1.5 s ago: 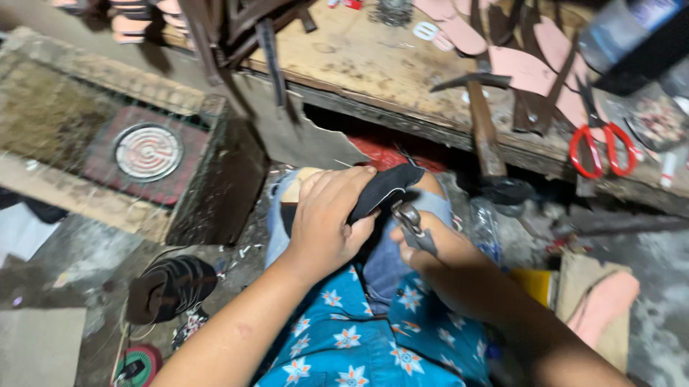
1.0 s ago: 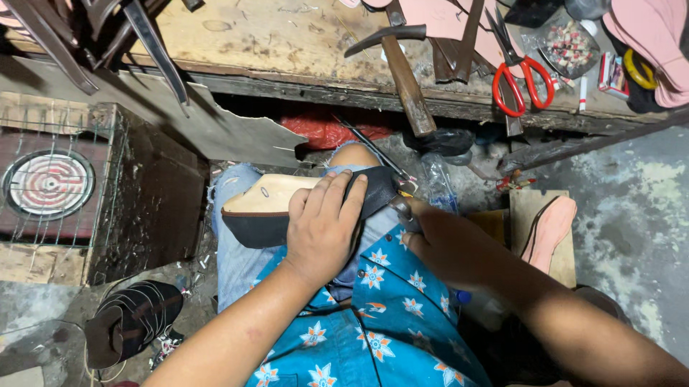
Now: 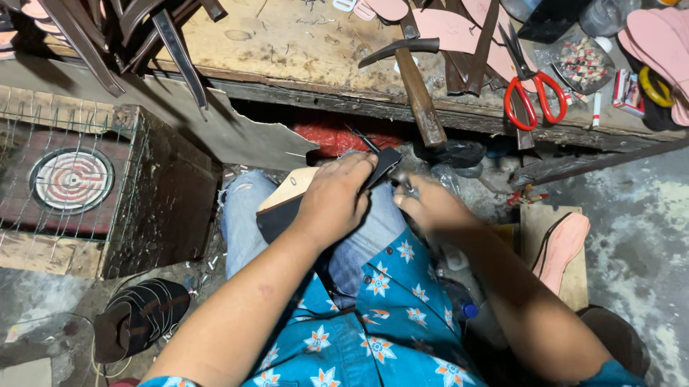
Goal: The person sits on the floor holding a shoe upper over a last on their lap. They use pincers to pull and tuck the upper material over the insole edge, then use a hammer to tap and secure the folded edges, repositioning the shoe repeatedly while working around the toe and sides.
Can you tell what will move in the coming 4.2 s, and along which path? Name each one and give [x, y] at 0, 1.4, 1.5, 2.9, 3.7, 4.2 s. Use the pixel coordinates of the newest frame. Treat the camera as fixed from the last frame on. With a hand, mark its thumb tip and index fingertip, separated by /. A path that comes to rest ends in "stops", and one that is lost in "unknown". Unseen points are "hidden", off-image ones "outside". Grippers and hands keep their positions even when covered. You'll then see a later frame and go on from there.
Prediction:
black shoe upper on wooden last: [307, 193] [321, 185] [319, 189] [309, 201] [307, 201] [303, 204]
metal pincers: [407, 187] [395, 182] [395, 182] [398, 195] [390, 204] [400, 199]
left hand: [362, 192]/[373, 160] [376, 175]/[369, 162] [373, 179]/[371, 165] [374, 195]/[371, 159] [377, 182]/[379, 160] [379, 197]/[374, 169]
right hand: [393, 194]/[395, 174] [389, 194]/[396, 169] [392, 196]/[403, 178] [396, 210]/[401, 184] [384, 227]/[399, 206] [396, 215]/[400, 196]

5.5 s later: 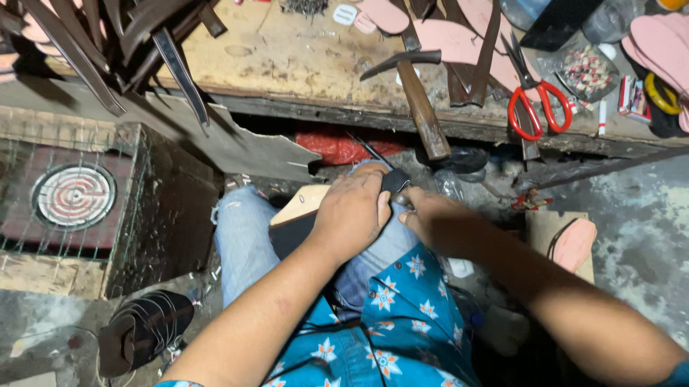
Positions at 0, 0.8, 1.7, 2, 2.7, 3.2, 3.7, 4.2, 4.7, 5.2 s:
metal pincers: [404, 201] [410, 203] [412, 200] [403, 199] [402, 198] [408, 207] [410, 215] [410, 215] [398, 210] [392, 218]
left hand: [389, 198]/[382, 179] [390, 199]/[382, 177] [397, 196]/[387, 181] [397, 190]/[386, 176] [394, 192]/[380, 186] [397, 206]/[392, 183] [395, 212]/[390, 188] [393, 211]/[387, 190] [386, 201]/[386, 187] [386, 209]/[391, 190]
right hand: [403, 219]/[409, 202] [404, 218]/[410, 191] [412, 218]/[420, 205] [402, 210]/[407, 204] [400, 211]/[405, 206] [412, 222]/[419, 216] [413, 231]/[425, 228] [409, 230]/[412, 215] [401, 220]/[405, 212] [390, 226]/[402, 220]

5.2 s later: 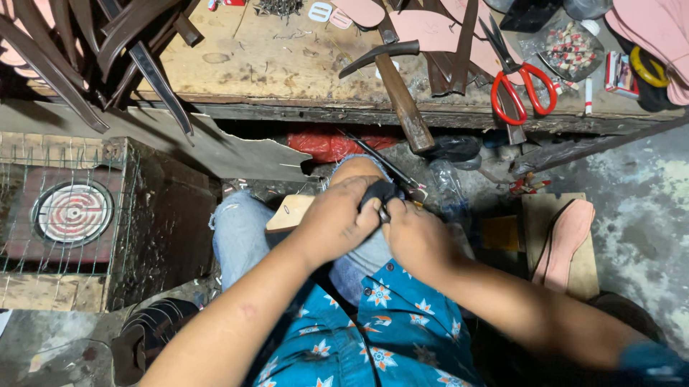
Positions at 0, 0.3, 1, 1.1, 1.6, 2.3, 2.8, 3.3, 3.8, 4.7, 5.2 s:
black shoe upper on wooden last: [299, 218] [298, 220] [298, 219] [299, 220] [299, 216] [354, 185] [315, 227] [324, 226] [322, 225] [315, 226] [236, 205]
metal pincers: [384, 213] [392, 211] [390, 211] [393, 209] [384, 216] [385, 273] stops
wooden-handled hammer: [401, 97] [401, 97] [401, 97] [401, 97] [401, 97] [398, 92] [402, 107] [406, 156] [348, 180] [396, 99] [397, 72]
left hand: [375, 204]/[380, 185] [375, 207]/[376, 186] [373, 206]/[375, 184] [375, 209]/[376, 184] [376, 205]/[375, 183] [362, 189]/[354, 179] [294, 160]/[319, 152] [285, 147]/[339, 162] [281, 139]/[337, 163] [309, 174]/[318, 162] [229, 176]/[212, 141]
right hand: [384, 220]/[395, 214] [389, 226]/[394, 207] [384, 228]/[382, 202] [387, 229]/[386, 212] [360, 245]/[374, 247] [406, 159]/[420, 137] [404, 150]/[398, 128] [372, 199]/[382, 189] [371, 207]/[379, 185] [404, 123]/[423, 99] [399, 139]/[407, 106]

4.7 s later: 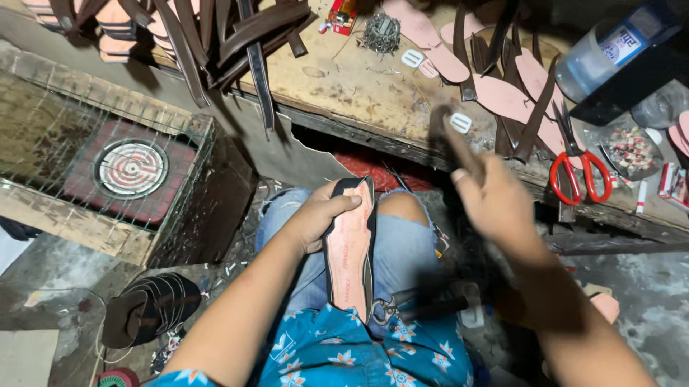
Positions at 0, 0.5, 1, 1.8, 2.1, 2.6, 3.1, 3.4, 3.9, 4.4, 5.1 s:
black shoe upper on wooden last: [350, 245] [300, 204] [309, 205] [340, 246] [341, 262] [330, 226] [339, 218] [324, 199] [358, 217] [305, 213] [330, 213]
metal pincers: [415, 305] [415, 305] [403, 307] [397, 293] [417, 289] [361, 241] [390, 262] [389, 255] [393, 236] [339, 219] [364, 261]
wooden-handled hammer: [463, 151] [474, 127] [479, 137] stops
left hand: [360, 195]/[368, 187] [302, 176]/[299, 142] [317, 195]/[307, 174] [354, 261]/[356, 231] [354, 279]/[365, 248] [328, 240]/[342, 197] [338, 231]/[349, 190] [321, 203]/[325, 160] [357, 232]/[363, 184] [325, 227]/[314, 171] [339, 211]/[343, 191]
right hand: [458, 173]/[480, 157] [449, 186]/[465, 159] [407, 311]/[411, 299] [397, 299]/[367, 287] [411, 297]/[386, 299] [346, 235]/[349, 217] [377, 247]/[351, 233] [380, 259]/[361, 235] [408, 242]/[407, 204] [338, 222]/[346, 204] [347, 271]/[351, 266]

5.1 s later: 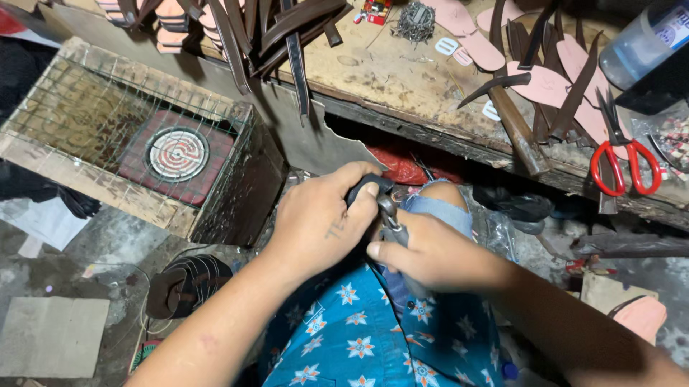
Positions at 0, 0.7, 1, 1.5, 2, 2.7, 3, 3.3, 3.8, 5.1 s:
black shoe upper on wooden last: [361, 193] [388, 194] [370, 184] [369, 201] [383, 206] [371, 206] [375, 205] [383, 210] [365, 201] [380, 212]
metal pincers: [395, 230] [420, 214] [397, 209] [396, 243] [407, 221] [391, 247] [387, 233] [399, 234] [380, 231] [403, 235]
left hand: [369, 190]/[374, 173] [392, 206]/[390, 175] [380, 189]/[375, 169] [380, 203]/[377, 190] [387, 214]/[372, 201] [376, 211]/[376, 184] [377, 212]/[362, 203] [382, 222]/[363, 214] [368, 212]/[359, 192] [387, 224]/[378, 203]
right hand: [375, 252]/[378, 249] [418, 234]/[427, 215] [382, 204]/[394, 197] [380, 265]/[380, 271] [407, 244]/[411, 214] [376, 278]/[383, 277] [376, 261]/[384, 239] [396, 257]/[403, 237] [370, 235]/[382, 226] [392, 241]/[404, 239]

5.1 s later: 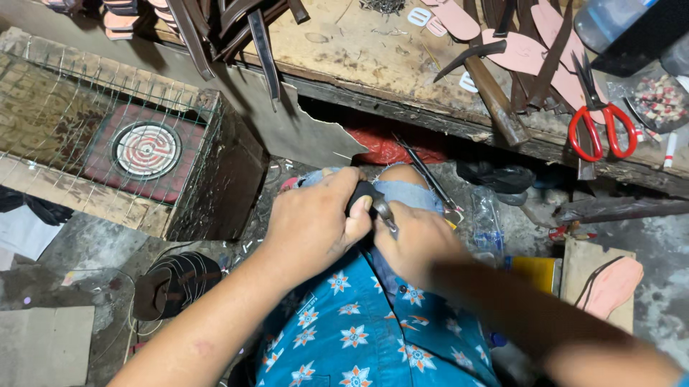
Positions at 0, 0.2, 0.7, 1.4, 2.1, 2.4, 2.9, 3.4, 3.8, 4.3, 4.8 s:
black shoe upper on wooden last: [361, 196] [352, 187] [355, 192] [360, 196] [353, 201] [345, 196] [352, 195] [339, 203] [343, 207] [337, 207] [332, 207]
metal pincers: [386, 217] [372, 210] [372, 221] [374, 217] [354, 234] [352, 238] [362, 220] [344, 234] [354, 234] [347, 230] [337, 227]
left hand: [368, 207]/[357, 186] [356, 191]/[351, 169] [352, 201]/[351, 180] [353, 208]/[344, 191] [337, 204]/[344, 182] [327, 197]/[328, 179] [344, 206]/[341, 187] [328, 208]/[331, 186] [335, 221]/[338, 195] [327, 217]/[327, 192] [319, 217]/[315, 193]
right hand: [376, 224]/[388, 220] [366, 214]/[379, 209] [381, 250]/[389, 233] [370, 249]/[366, 238] [357, 267]/[363, 248] [343, 257]/[332, 254] [355, 239]/[349, 220] [349, 260]/[353, 241] [354, 254]/[354, 250] [341, 242]/[351, 243] [333, 238]/[346, 239]

